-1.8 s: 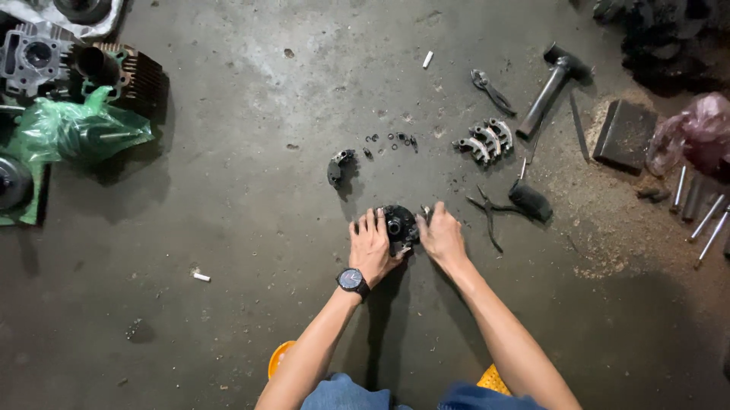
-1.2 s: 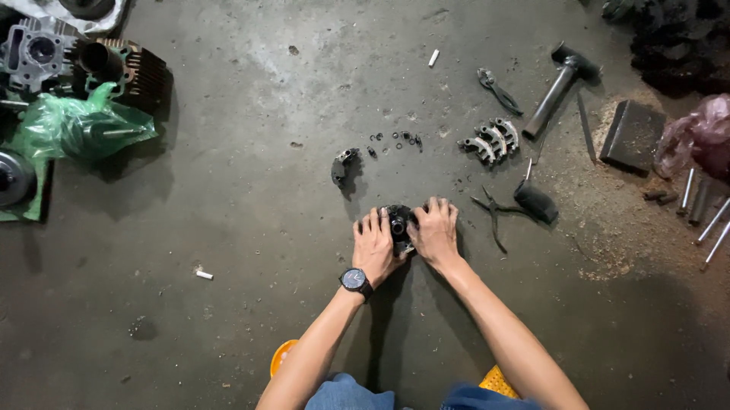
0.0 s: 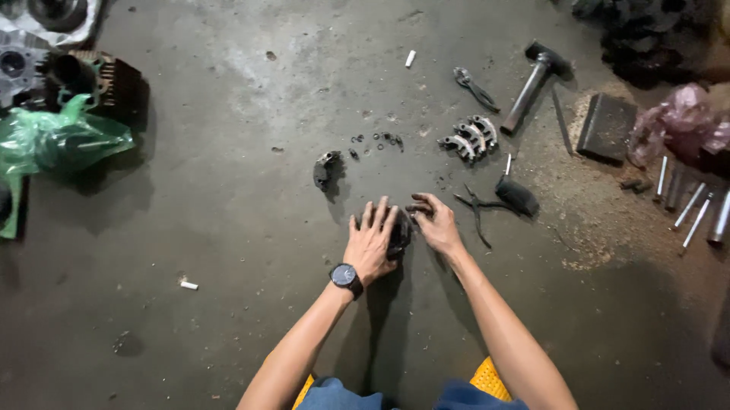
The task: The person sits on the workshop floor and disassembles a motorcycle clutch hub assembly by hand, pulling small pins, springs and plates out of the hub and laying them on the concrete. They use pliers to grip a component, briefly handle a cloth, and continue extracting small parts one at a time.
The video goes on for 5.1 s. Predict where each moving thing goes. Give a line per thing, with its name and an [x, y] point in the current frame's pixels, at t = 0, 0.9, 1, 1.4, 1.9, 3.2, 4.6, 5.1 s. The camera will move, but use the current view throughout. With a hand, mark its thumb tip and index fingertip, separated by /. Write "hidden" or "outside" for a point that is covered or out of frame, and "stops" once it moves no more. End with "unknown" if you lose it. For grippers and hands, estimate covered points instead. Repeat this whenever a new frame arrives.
round black clutch hub: [396, 232] [394, 221] [387, 221] [390, 217] [395, 216] stops
left hand: [393, 265]/[394, 207] [392, 249]/[395, 196] [390, 245]/[372, 193] [385, 244]/[371, 199] [378, 247]/[362, 203] [394, 242]/[380, 198] [391, 244]/[375, 199] [389, 243]/[384, 199]
right hand: [417, 214]/[413, 197] [422, 199]/[419, 191] [414, 188]/[413, 180] [379, 147]/[382, 143] [410, 185]/[408, 179] [392, 147]/[393, 137] [416, 227]/[415, 221] [420, 237]/[414, 225]

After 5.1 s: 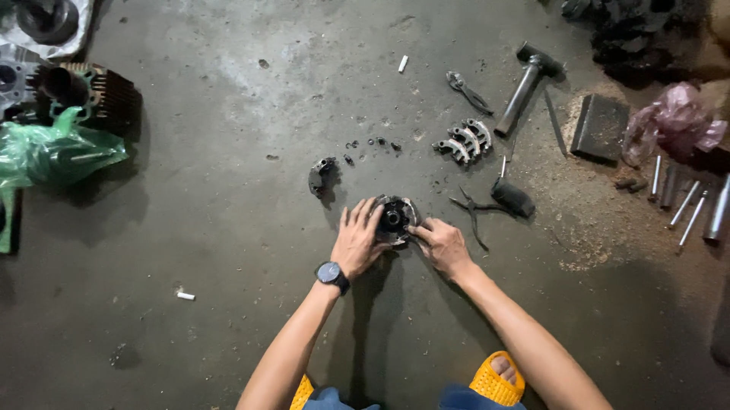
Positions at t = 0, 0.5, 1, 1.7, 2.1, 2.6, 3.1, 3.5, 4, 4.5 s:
round black clutch hub: [394, 221] [400, 225] [375, 232] [361, 230] [359, 235] [368, 240] [380, 215] stops
curved clutch shoe: hidden hidden hidden hidden hidden hidden hidden hidden [387, 207] [405, 227]
left hand: [386, 248]/[380, 204] [393, 254]/[412, 204] [337, 212]/[371, 207] [323, 208]/[361, 203] [322, 213]/[356, 210] [332, 217]/[363, 217] [382, 246]/[393, 191] [377, 239]/[352, 193] [382, 239]/[357, 200] [385, 238]/[356, 200]
right hand: [417, 241]/[411, 229] [425, 232]/[423, 221] [427, 221]/[425, 212] [410, 235]/[407, 226] [401, 242]/[397, 236] [403, 242]/[400, 237] [418, 234]/[414, 229] [424, 212]/[422, 205] [378, 202]/[396, 189] [408, 212]/[427, 200]

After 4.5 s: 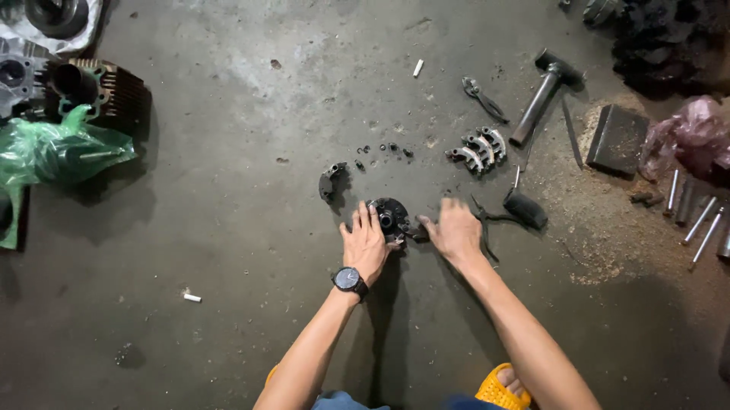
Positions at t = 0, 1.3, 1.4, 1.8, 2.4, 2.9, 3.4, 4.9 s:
round black clutch hub: [387, 221] [392, 184] stops
curved clutch shoe: [417, 235] [424, 236] [420, 241] [421, 253] [380, 216] [361, 232] [436, 241] [557, 169]
thin flat metal file: [571, 134] [571, 134] [571, 134] [571, 134] [571, 134] [571, 134] [571, 134] [583, 124]
left hand: [396, 245]/[369, 206] [358, 275]/[362, 270] [357, 282]/[362, 269] [372, 166]/[370, 162] [380, 218]/[384, 207] [353, 222]/[366, 215] [429, 255]/[436, 228] [569, 173]/[564, 178]
right hand: [421, 220]/[440, 208] [416, 236]/[419, 224] [417, 237]/[419, 228] [421, 242]/[419, 236] [388, 205]/[384, 198] [384, 153]/[379, 147] [440, 232]/[435, 237] [577, 144]/[573, 134]

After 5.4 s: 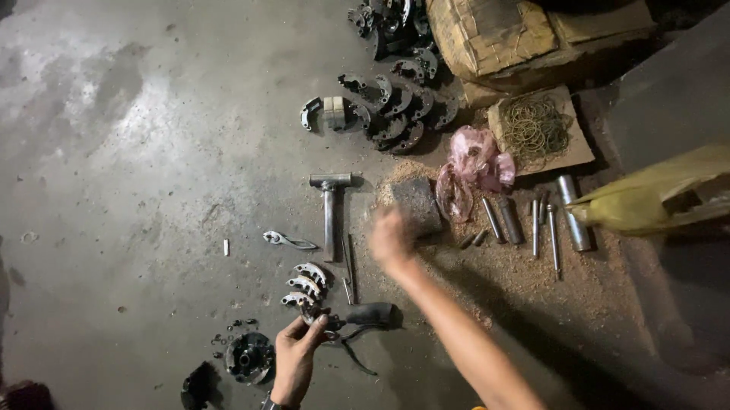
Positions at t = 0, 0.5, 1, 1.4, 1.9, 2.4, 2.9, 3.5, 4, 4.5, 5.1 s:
curved clutch shoe: [318, 320] [322, 312] [287, 311] [283, 303] [294, 293] [363, 229] [370, 229] stops
metal-handled hammer: [330, 212] [330, 212] [330, 212] [330, 212] [358, 216] [426, 249] [414, 234] [402, 232] [418, 234] [431, 239] [400, 229]
dark rectangular metal block: [416, 207] [408, 203] [403, 220] [411, 211] stops
left hand: [321, 319]/[326, 314] [332, 318]/[340, 316] [291, 313]/[300, 306] [289, 309]/[296, 303] [300, 298]/[302, 289] [370, 230]/[367, 231] [376, 230]/[368, 234] stops
right hand: [368, 227]/[377, 213] [394, 229]/[424, 184] [421, 230]/[382, 193] [378, 224]/[367, 189] [349, 218]/[350, 218] [413, 262]/[427, 252] [406, 246]/[412, 237] [398, 241]/[399, 235] [401, 240]/[401, 233] [403, 246]/[402, 241] [397, 241]/[397, 236]

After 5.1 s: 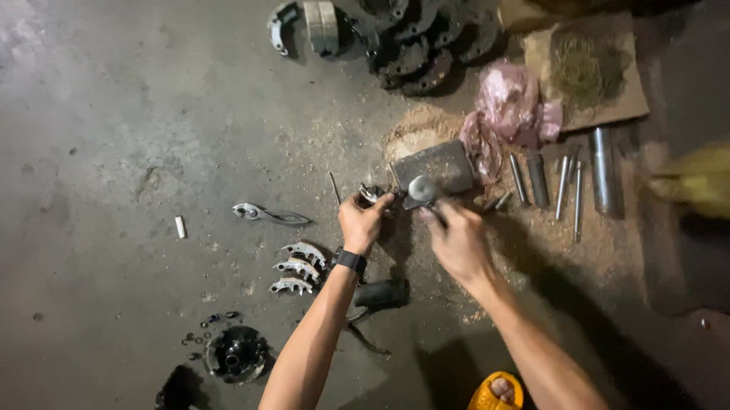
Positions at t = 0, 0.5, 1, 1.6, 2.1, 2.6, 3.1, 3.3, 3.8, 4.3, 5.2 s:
curved clutch shoe: [379, 195] [381, 193] [381, 191] [379, 194] [379, 191] [379, 192] [378, 192] [378, 191] [379, 189] [378, 192] [359, 296]
metal-handled hammer: [428, 202] [462, 208] [485, 206] [426, 199] [443, 198] [485, 205] [483, 222] [433, 198] [464, 199] [460, 206] [397, 237]
left hand: [388, 195]/[375, 200] [388, 195]/[377, 198] [390, 193]/[378, 199] [389, 195]/[380, 199] [388, 194]/[378, 198] [389, 193]/[377, 199] [389, 193]/[380, 197] [389, 192]/[379, 195] [389, 190]/[376, 196] [385, 194]/[372, 196] [361, 307]/[360, 291]
right hand: [426, 217]/[423, 209] [440, 217]/[436, 204] [464, 205]/[457, 195] [429, 215]/[428, 204] [436, 211]/[436, 206] [458, 217]/[452, 225] [434, 223]/[432, 206] [434, 217]/[432, 211] [454, 215]/[452, 200] [455, 221]/[452, 213] [408, 269]/[409, 234]

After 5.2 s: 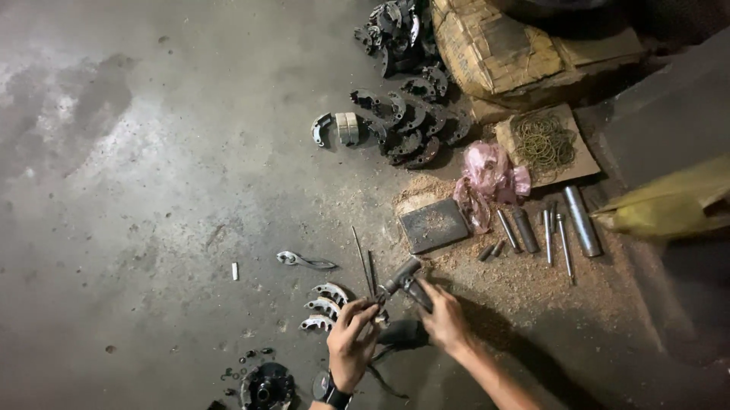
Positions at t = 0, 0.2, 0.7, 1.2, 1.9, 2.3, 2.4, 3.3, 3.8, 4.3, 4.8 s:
round black clutch hub: [267, 387] [267, 387] [267, 387] [267, 387] [270, 394] [278, 409] [278, 408] outside outside outside outside
curved clutch shoe: [374, 312] [378, 320] [372, 358] outside outside outside outside outside hidden hidden hidden
metal-handled hammer: [409, 285] [409, 284] [393, 234] [388, 244] stops
left hand: [376, 323]/[375, 307] [378, 332]/[376, 314] [376, 374]/[373, 353] outside outside/[243, 394] outside outside outside outside outside outside
right hand: [418, 307]/[418, 277] [416, 305]/[419, 279] [368, 267]/[367, 257] outside outside/[304, 406] outside outside [305, 393]/[287, 380] [318, 362]/[310, 349] [306, 383]/[298, 372] [312, 369]/[305, 361]

